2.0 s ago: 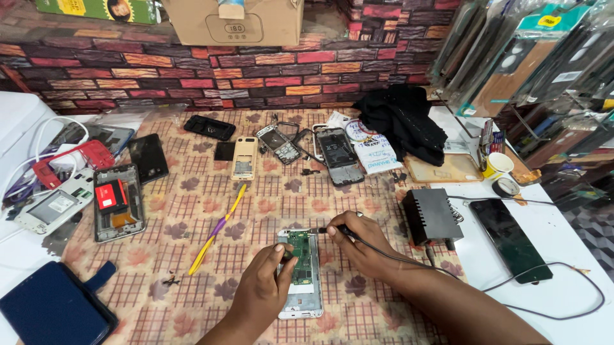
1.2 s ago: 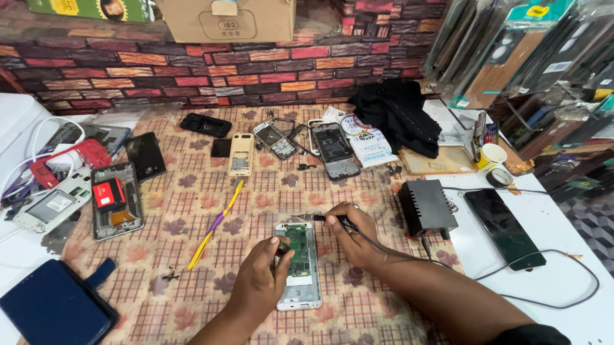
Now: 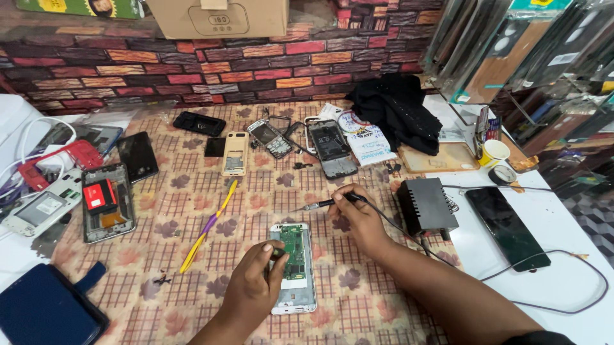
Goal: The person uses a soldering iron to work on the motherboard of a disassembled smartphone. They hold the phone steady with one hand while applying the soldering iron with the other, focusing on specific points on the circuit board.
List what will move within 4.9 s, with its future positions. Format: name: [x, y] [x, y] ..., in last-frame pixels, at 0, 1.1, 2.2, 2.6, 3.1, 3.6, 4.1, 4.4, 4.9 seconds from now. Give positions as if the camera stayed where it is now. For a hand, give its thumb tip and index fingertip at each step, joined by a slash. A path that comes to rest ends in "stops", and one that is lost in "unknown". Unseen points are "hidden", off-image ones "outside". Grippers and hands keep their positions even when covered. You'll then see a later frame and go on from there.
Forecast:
small black and yellow screwdriver: [277, 253] [271, 234] [274, 244] stops
left hand: [286, 259]/[268, 246] [282, 248]/[258, 222] [284, 252]/[265, 232] stops
right hand: [339, 198]/[337, 199] [337, 201]/[337, 202] [336, 208]/[336, 209] stops

